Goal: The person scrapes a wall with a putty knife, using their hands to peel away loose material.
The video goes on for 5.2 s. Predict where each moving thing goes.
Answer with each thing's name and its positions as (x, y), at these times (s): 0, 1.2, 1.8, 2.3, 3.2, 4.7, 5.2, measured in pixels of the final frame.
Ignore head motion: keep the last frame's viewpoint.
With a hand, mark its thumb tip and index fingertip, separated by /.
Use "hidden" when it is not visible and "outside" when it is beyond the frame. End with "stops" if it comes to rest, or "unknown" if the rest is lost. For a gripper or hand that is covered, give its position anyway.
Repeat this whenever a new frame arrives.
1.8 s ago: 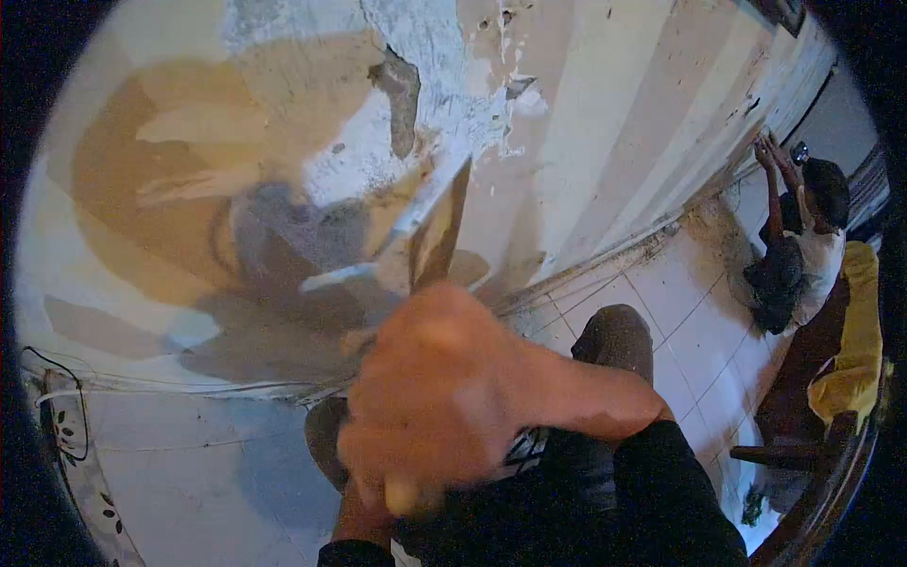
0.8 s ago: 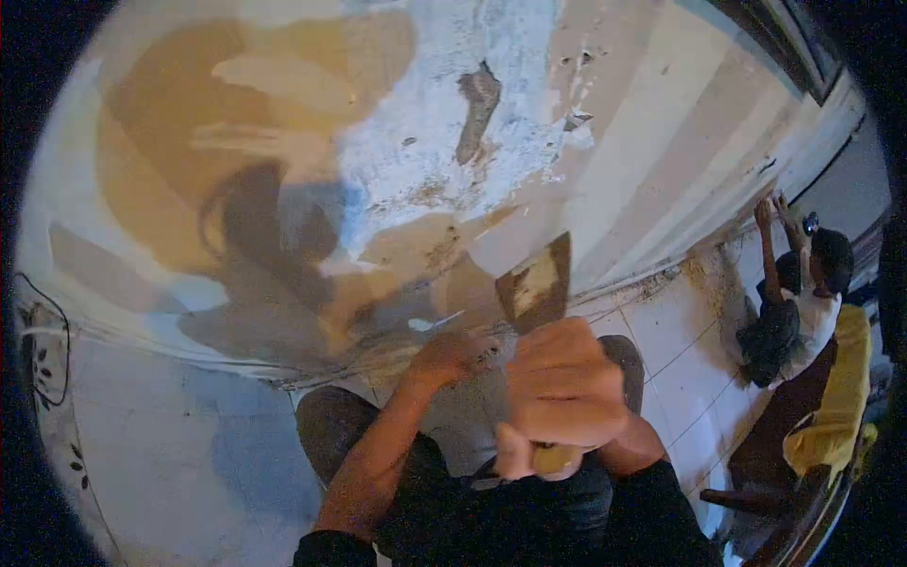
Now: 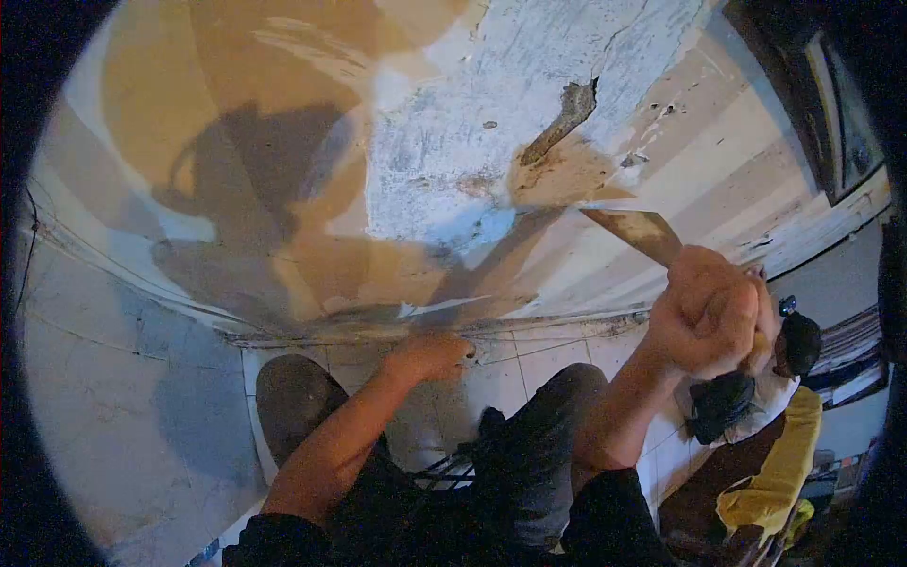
wooden-handled putty knife: (652, 241) (702, 236) (694, 216) (668, 209) (657, 207) (675, 208) (674, 216)
right hand: (747, 298)/(715, 295) (794, 283)/(754, 321) (748, 223)/(717, 253) (766, 231)/(744, 274) (755, 229)/(728, 244) (799, 248)/(764, 293) (687, 202)/(689, 196)

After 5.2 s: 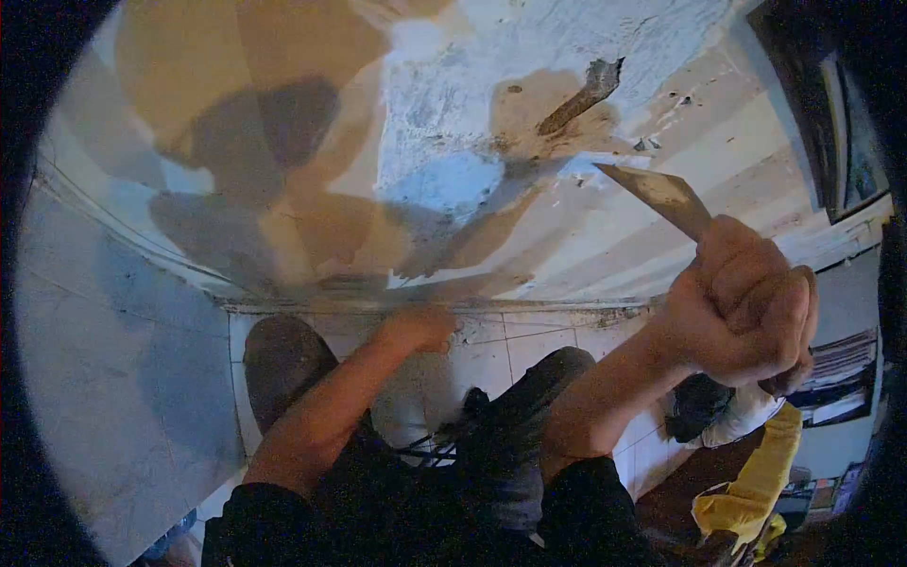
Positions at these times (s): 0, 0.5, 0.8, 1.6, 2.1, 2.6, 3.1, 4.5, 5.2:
wooden-handled putty knife: (677, 206) (645, 205) (671, 219) (670, 205) (635, 196) (634, 197) (631, 203) (721, 203) (690, 192)
right hand: (691, 193)/(693, 189) (717, 237)/(695, 255) (704, 229)/(721, 223) (746, 225)/(759, 233) (694, 213)/(706, 235) (706, 225)/(701, 239) (697, 229)/(691, 245) (785, 214)/(757, 252) (796, 225)/(761, 262)

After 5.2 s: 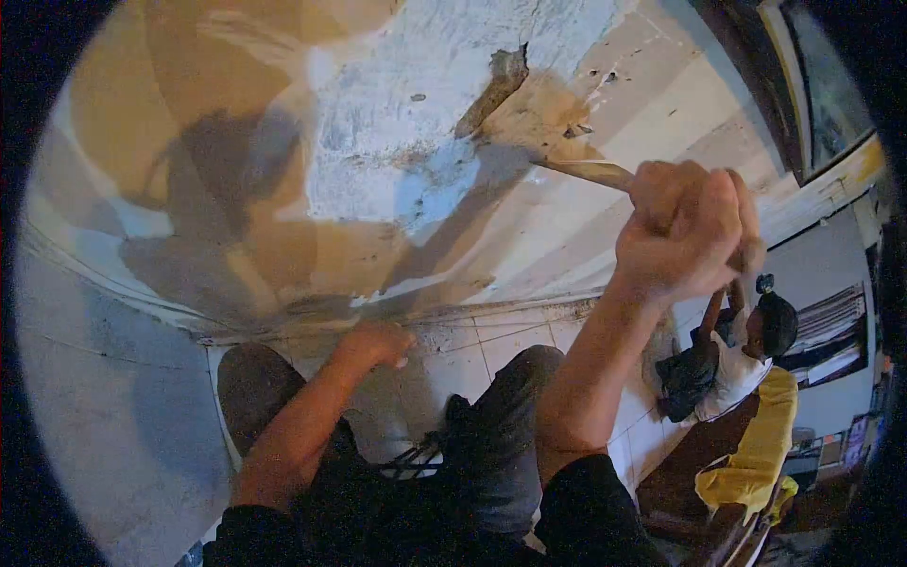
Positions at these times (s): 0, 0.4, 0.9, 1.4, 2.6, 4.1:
wooden-handled putty knife: (609, 174) (641, 174) (655, 170) (617, 149) (522, 305) (697, 182)
left hand: (398, 364)/(397, 349) (398, 364)/(399, 348) (400, 364)/(406, 345) (398, 363)/(403, 347) (410, 359)/(416, 332) (400, 369)/(405, 346)
right hand: (737, 190)/(702, 237) (753, 217)/(729, 234) (797, 209)/(752, 254) (733, 129)/(716, 188) (495, 296)/(506, 322) (779, 188)/(748, 222)

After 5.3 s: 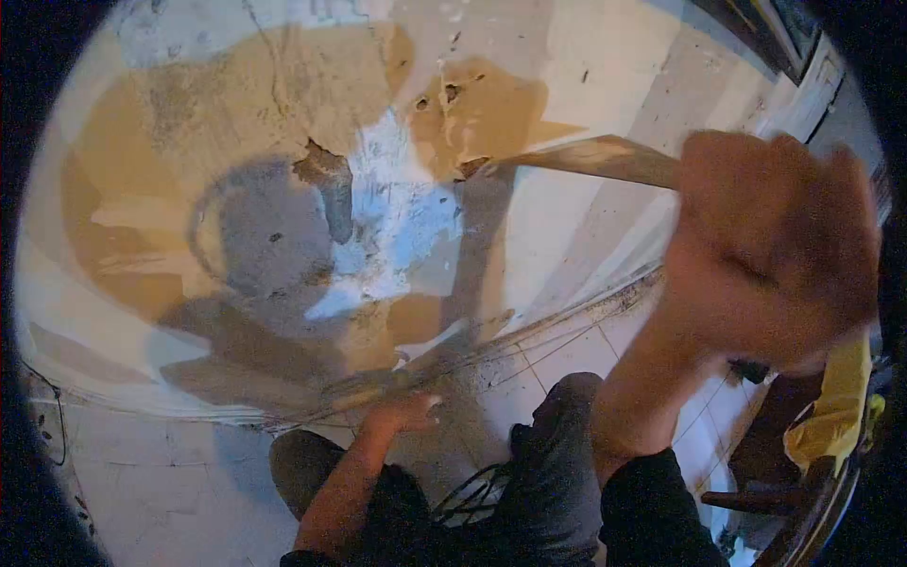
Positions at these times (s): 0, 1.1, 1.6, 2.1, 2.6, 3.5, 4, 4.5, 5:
wooden-handled putty knife: (638, 164) (589, 182) (532, 365) (471, 387) (458, 395) (453, 366) (370, 374) (378, 370) (488, 319)
left hand: (438, 425)/(441, 401) (438, 424)/(439, 400) (437, 424)/(445, 399) (431, 419)/(433, 394) (460, 425)/(453, 373) (454, 386)/(447, 376) (367, 377)/(363, 383) (272, 468)/(303, 449) (517, 453)/(524, 449)
right hand: (840, 193)/(779, 260) (800, 202)/(737, 258) (531, 351)/(541, 369) (492, 363)/(490, 355) (459, 387)/(469, 379) (452, 376)/(449, 355) (425, 374)/(431, 332) (383, 394)/(346, 397) (517, 345)/(496, 325)

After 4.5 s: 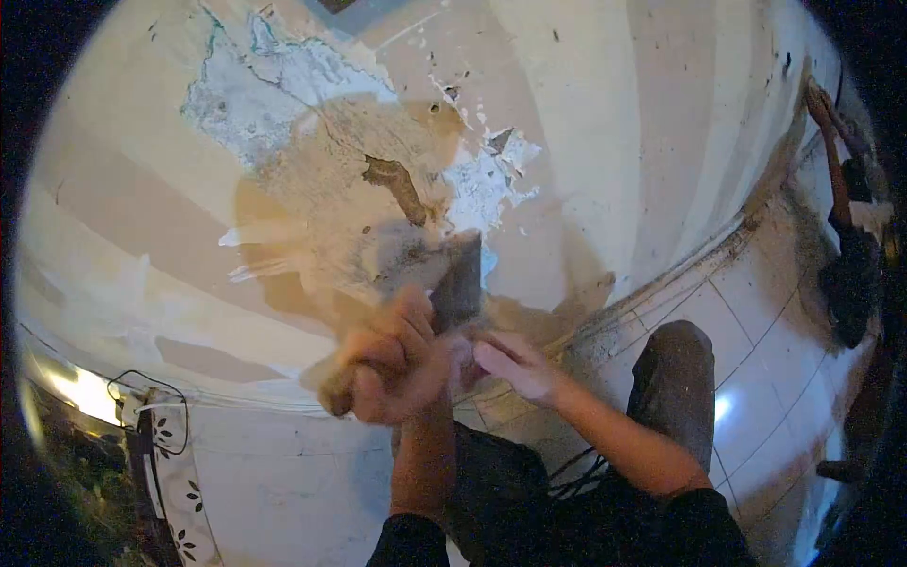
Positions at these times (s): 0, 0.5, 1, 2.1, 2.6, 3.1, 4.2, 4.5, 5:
wooden-handled putty knife: (451, 298) (560, 262) (528, 277) (451, 258) (444, 257) (433, 256) (432, 224) (436, 221) (442, 232)
left hand: (361, 374)/(394, 372) (602, 392)/(605, 383) (503, 284)/(476, 263) (419, 231)/(467, 229) (436, 244)/(473, 218) (399, 237)/(449, 204) (410, 208)/(457, 214) (409, 205)/(457, 207) (419, 215)/(465, 219)
right hand: (476, 341)/(448, 352) (589, 281)/(570, 268) (562, 301)/(546, 269) (495, 336)/(501, 289) (499, 343)/(504, 306) (499, 352)/(516, 329) (500, 331)/(520, 306) (504, 332)/(521, 305) (505, 337)/(522, 313)

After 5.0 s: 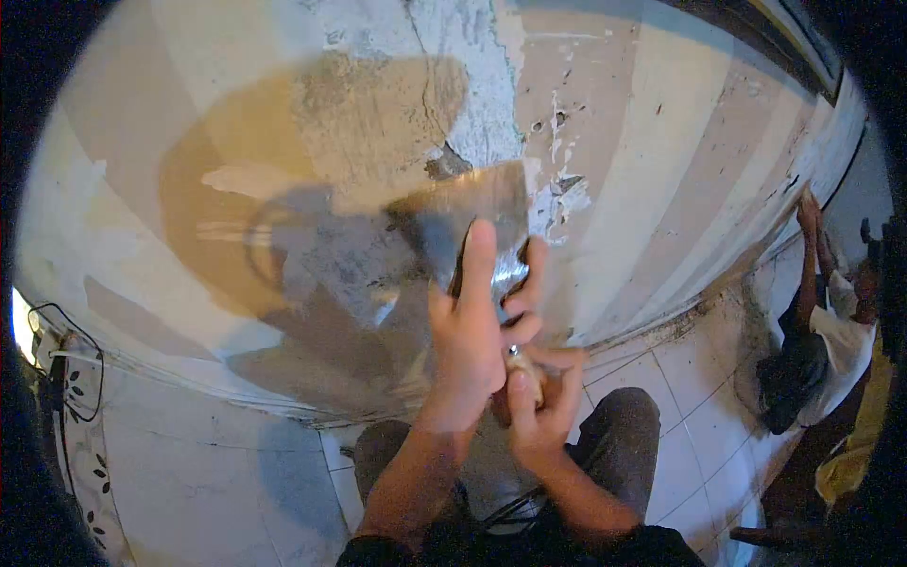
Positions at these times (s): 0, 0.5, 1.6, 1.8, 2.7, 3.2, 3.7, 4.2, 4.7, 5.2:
wooden-handled putty knife: (482, 252) (475, 264) (479, 275) (481, 264) (491, 242) (475, 279) (489, 264) (509, 234) (495, 262) (494, 263)
left hand: (482, 229)/(519, 248) (481, 241)/(510, 260) (490, 243)/(514, 263) (494, 237)/(520, 261) (509, 205)/(527, 221) (488, 252)/(509, 260) (501, 237)/(526, 260) (530, 202)/(544, 226) (517, 239)/(527, 251) (513, 243)/(523, 256)
right hand: (511, 377)/(529, 355) (509, 382)/(527, 361) (513, 386)/(531, 366) (512, 388)/(531, 366) (525, 358)/(538, 338) (501, 381)/(514, 366) (516, 378)/(529, 362) (542, 351)/(555, 335) (516, 371)/(528, 356) (514, 376)/(526, 360)

